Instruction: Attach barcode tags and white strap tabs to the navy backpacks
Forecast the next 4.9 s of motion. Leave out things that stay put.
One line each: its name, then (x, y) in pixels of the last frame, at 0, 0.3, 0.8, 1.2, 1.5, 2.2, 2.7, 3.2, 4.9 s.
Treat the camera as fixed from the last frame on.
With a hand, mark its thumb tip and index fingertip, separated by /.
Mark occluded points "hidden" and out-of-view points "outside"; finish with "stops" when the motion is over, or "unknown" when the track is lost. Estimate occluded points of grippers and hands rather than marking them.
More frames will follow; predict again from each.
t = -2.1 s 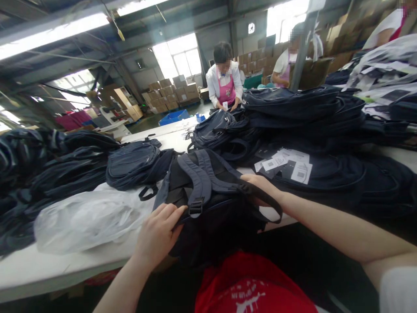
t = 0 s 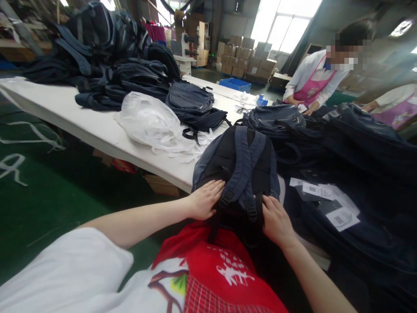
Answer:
navy backpack with black back panel: (238, 177) (236, 176) (235, 179) (236, 175) (235, 182) (241, 182) (242, 183) (241, 181) (253, 191)
left hand: (215, 211)/(225, 191) (221, 204)/(226, 192) (226, 197)/(231, 184) (226, 191)/(235, 189) (238, 160)/(239, 159) (217, 214)/(217, 218) (207, 211)/(209, 216) (210, 219)/(210, 220) (202, 193)/(201, 185)
right hand: (262, 214)/(253, 199) (250, 211)/(248, 201) (254, 192)/(253, 192) (257, 170)/(262, 172) (262, 164)/(270, 147) (254, 226)/(247, 228) (285, 225)/(287, 214) (270, 208)/(273, 214) (287, 219)/(284, 211)

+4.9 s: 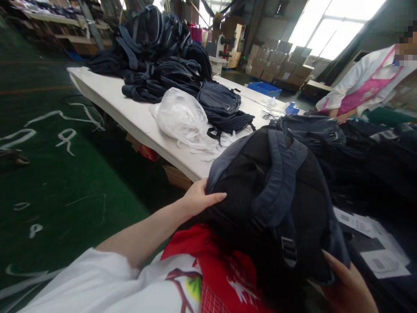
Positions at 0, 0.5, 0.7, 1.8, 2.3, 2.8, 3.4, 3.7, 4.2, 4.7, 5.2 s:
navy backpack with black back panel: (277, 204) (255, 203) (263, 193) (271, 177) (264, 186) (271, 188) (270, 194) (264, 190) (257, 192) (270, 193) (270, 195)
left hand: (225, 194)/(222, 186) (220, 203)/(218, 198) (229, 189)/(225, 187) (252, 193)/(248, 176) (260, 201)/(255, 196) (247, 154)/(246, 167) (265, 149)/(262, 150) (246, 166)/(246, 168) (244, 166)/(239, 169) (243, 169)/(237, 165) (244, 166)/(241, 168)
right hand: (314, 244)/(309, 233) (293, 243)/(284, 238) (297, 231)/(287, 228) unknown

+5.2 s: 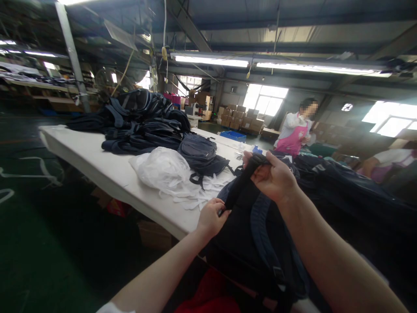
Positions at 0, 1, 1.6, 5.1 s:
navy backpack with black back panel: (255, 239) (252, 229) (255, 232) (252, 227)
left hand: (229, 211)/(226, 214) (226, 219)/(224, 255) (245, 206)/(254, 224) (217, 211)/(219, 218)
right hand: (267, 153)/(253, 150) (259, 215)/(258, 220) (227, 237)/(232, 252) (225, 227)/(227, 226)

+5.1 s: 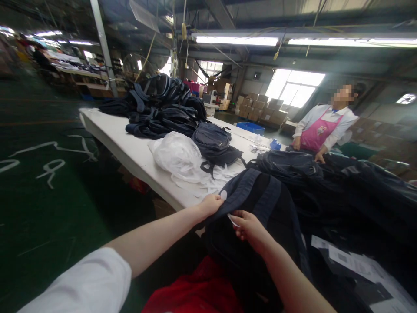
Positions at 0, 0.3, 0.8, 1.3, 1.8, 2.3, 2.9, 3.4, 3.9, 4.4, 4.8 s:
white strap tab: (228, 209) (229, 216) (225, 214) (224, 204) (232, 218) (227, 213) (227, 210) (228, 208) (228, 213) stops
right hand: (229, 216)/(231, 216) (235, 222)/(230, 213) (236, 232)/(222, 214) (226, 209)/(226, 212) (229, 203)/(231, 206) (235, 229)/(231, 229) (226, 208)/(228, 209) (226, 205)/(227, 206) (225, 202)/(223, 203) (231, 200)/(227, 200) (228, 203)/(227, 207)

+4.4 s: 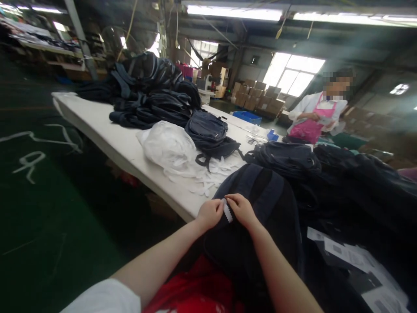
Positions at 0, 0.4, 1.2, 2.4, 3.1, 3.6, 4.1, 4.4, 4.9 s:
white strap tab: (227, 210) (226, 212) (228, 216) (231, 217) (235, 217) (233, 214) stops
left hand: (223, 203)/(222, 213) (223, 204)/(223, 212) (226, 212)/(224, 218) (227, 218)/(226, 221) (228, 230)/(234, 214) (227, 220)/(225, 209) (224, 219)/(229, 211) (227, 215)/(229, 214) (225, 218)/(229, 211)
right hand: (229, 198)/(224, 198) (225, 201)/(224, 205) (228, 208)/(228, 210) (230, 207)/(230, 210) (237, 227)/(232, 222) (231, 205)/(231, 208) (229, 199)/(229, 204) (227, 202)/(228, 206) (232, 201)/(231, 202)

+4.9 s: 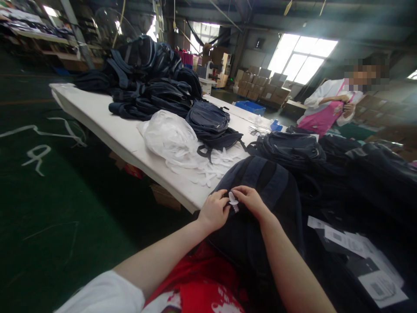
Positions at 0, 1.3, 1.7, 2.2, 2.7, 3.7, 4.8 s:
navy backpack with black back panel: (255, 211) (256, 215) (258, 217) (260, 218) (282, 235) (289, 246) (275, 235)
left hand: (228, 206)/(231, 201) (239, 225)/(242, 208) (237, 223)/(243, 204) (270, 259)/(288, 266) (353, 219)/(370, 206) (345, 159)/(386, 181) (314, 131)/(323, 132)
right hand: (234, 191)/(233, 192) (321, 265)/(314, 260) (318, 276)/(314, 268) (314, 298)/(307, 271) (394, 231)/(354, 229) (350, 236)/(316, 224) (324, 222)/(341, 243)

